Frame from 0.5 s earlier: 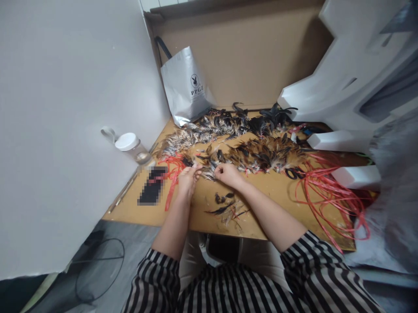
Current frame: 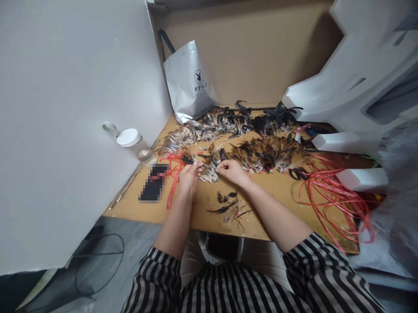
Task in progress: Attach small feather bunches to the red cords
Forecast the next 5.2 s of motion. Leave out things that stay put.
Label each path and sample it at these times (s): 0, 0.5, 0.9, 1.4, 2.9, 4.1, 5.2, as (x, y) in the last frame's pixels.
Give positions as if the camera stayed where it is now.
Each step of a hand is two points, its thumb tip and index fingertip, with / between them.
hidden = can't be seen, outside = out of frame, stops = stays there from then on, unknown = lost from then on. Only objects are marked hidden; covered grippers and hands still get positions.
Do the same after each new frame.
bunch of brown and black feathers: (191, 160) (193, 160) (197, 161) (202, 161) (205, 165) stops
left hand: (198, 162)/(198, 164) (199, 162)/(201, 165) (205, 164)/(206, 166) (210, 167)/(211, 169) (211, 174)/(209, 177) (210, 174)/(213, 176) (213, 176)/(213, 179)
right hand: (217, 170)/(217, 171) (218, 172)/(217, 172) (217, 167)/(220, 166) (219, 163)/(222, 164) (221, 162)/(223, 165) (213, 168)/(216, 170) (212, 168)/(215, 171)

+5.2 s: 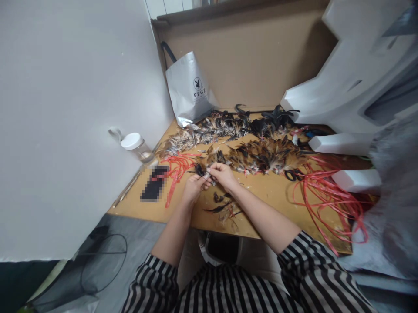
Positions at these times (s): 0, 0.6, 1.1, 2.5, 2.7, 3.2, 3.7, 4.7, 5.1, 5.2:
bunch of brown and black feathers: (203, 168) (205, 166) (206, 165) (187, 167) (192, 168) (194, 168) (198, 169) stops
left hand: (209, 176)/(209, 179) (209, 177)/(211, 179) (210, 179)/(211, 181) (195, 171)/(197, 172) (199, 173)/(203, 175) (202, 174)/(205, 174) (205, 176)/(208, 175) (207, 177)/(208, 181) (208, 177)/(209, 178) (209, 178)/(209, 178)
right hand: (207, 169)/(211, 172) (207, 172)/(213, 175) (206, 175)/(213, 180) (212, 180)/(215, 181) (213, 183)/(216, 184) (216, 171)/(219, 170) (210, 173)/(212, 173) (209, 173)/(210, 174) (219, 181)/(217, 180) (218, 180)/(217, 180)

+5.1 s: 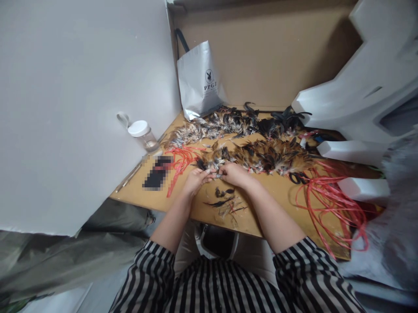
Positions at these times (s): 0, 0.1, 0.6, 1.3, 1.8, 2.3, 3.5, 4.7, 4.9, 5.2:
right hand: (222, 176)/(221, 176) (221, 175)/(220, 175) (224, 160)/(224, 160) (224, 158)/(223, 157) (216, 169)/(217, 167) (215, 169)/(218, 174) (213, 162)/(219, 167) (213, 163)/(220, 166) (211, 165)/(216, 168) (210, 166)/(215, 169)

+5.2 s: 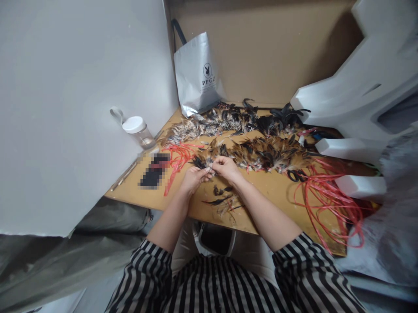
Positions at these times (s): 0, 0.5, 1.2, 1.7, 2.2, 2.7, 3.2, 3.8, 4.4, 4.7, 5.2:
bunch of brown and black feathers: (203, 160) (204, 161) (194, 159) (198, 161) (204, 162) (205, 162) (202, 159) (207, 160) (209, 159) (211, 157) (202, 158)
left hand: (210, 170)/(212, 170) (211, 169)/(212, 171) (203, 165)/(204, 166) (208, 167)/(209, 168) (212, 170)/(213, 173) (213, 172)/(213, 174) (209, 168)/(210, 170) (213, 174)/(215, 176) (213, 174)/(215, 176) (213, 173)/(215, 174) (207, 168)/(209, 171)
right hand: (209, 164)/(213, 167) (210, 162)/(216, 165) (207, 177)/(206, 171) (215, 171)/(218, 172) (217, 171)/(216, 172) (215, 169)/(215, 170) (211, 165)/(212, 165) (210, 168)/(215, 171) (208, 170)/(211, 171) (210, 169)/(212, 169) (208, 167)/(209, 162)

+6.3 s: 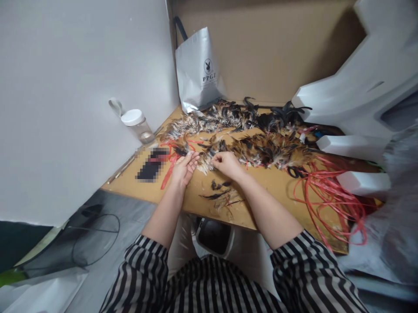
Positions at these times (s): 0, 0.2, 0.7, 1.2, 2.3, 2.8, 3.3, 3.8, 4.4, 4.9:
bunch of brown and black feathers: (185, 150) (184, 150) (182, 149) (196, 152) (202, 154) (189, 149) (182, 147) (180, 148) (193, 151) (198, 152)
left hand: (192, 154)/(194, 153) (192, 154)/(194, 153) (190, 154)/(193, 153) (203, 159)/(203, 161) (207, 164)/(208, 165) (198, 156)/(199, 158) (192, 153)/(192, 155) (190, 153)/(190, 154) (201, 159)/(202, 159) (203, 161)/(206, 162)
right hand: (213, 163)/(212, 164) (209, 170)/(210, 172) (210, 171)/(209, 172) (208, 160)/(207, 162) (207, 158)/(211, 161) (207, 160)/(207, 161) (202, 170)/(203, 170) (206, 161)/(206, 162) (205, 158)/(206, 158) (206, 157)/(208, 159)

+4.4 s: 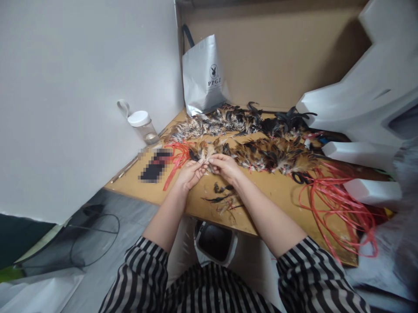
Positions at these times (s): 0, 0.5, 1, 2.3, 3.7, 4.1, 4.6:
bunch of brown and black feathers: (197, 153) (202, 154) (205, 156) (183, 149) (196, 153) (200, 154) (204, 155)
left hand: (205, 162)/(205, 162) (207, 163)/(209, 164) (210, 165)/(212, 168) (193, 154)/(196, 155) (203, 162)/(204, 161) (206, 163)/(209, 162) (211, 165)/(212, 169)
right hand: (209, 160)/(209, 160) (210, 159)/(212, 161) (209, 160)/(213, 162) (206, 172)/(206, 172) (211, 159)/(208, 159) (211, 158)/(214, 161) (209, 161)/(211, 161)

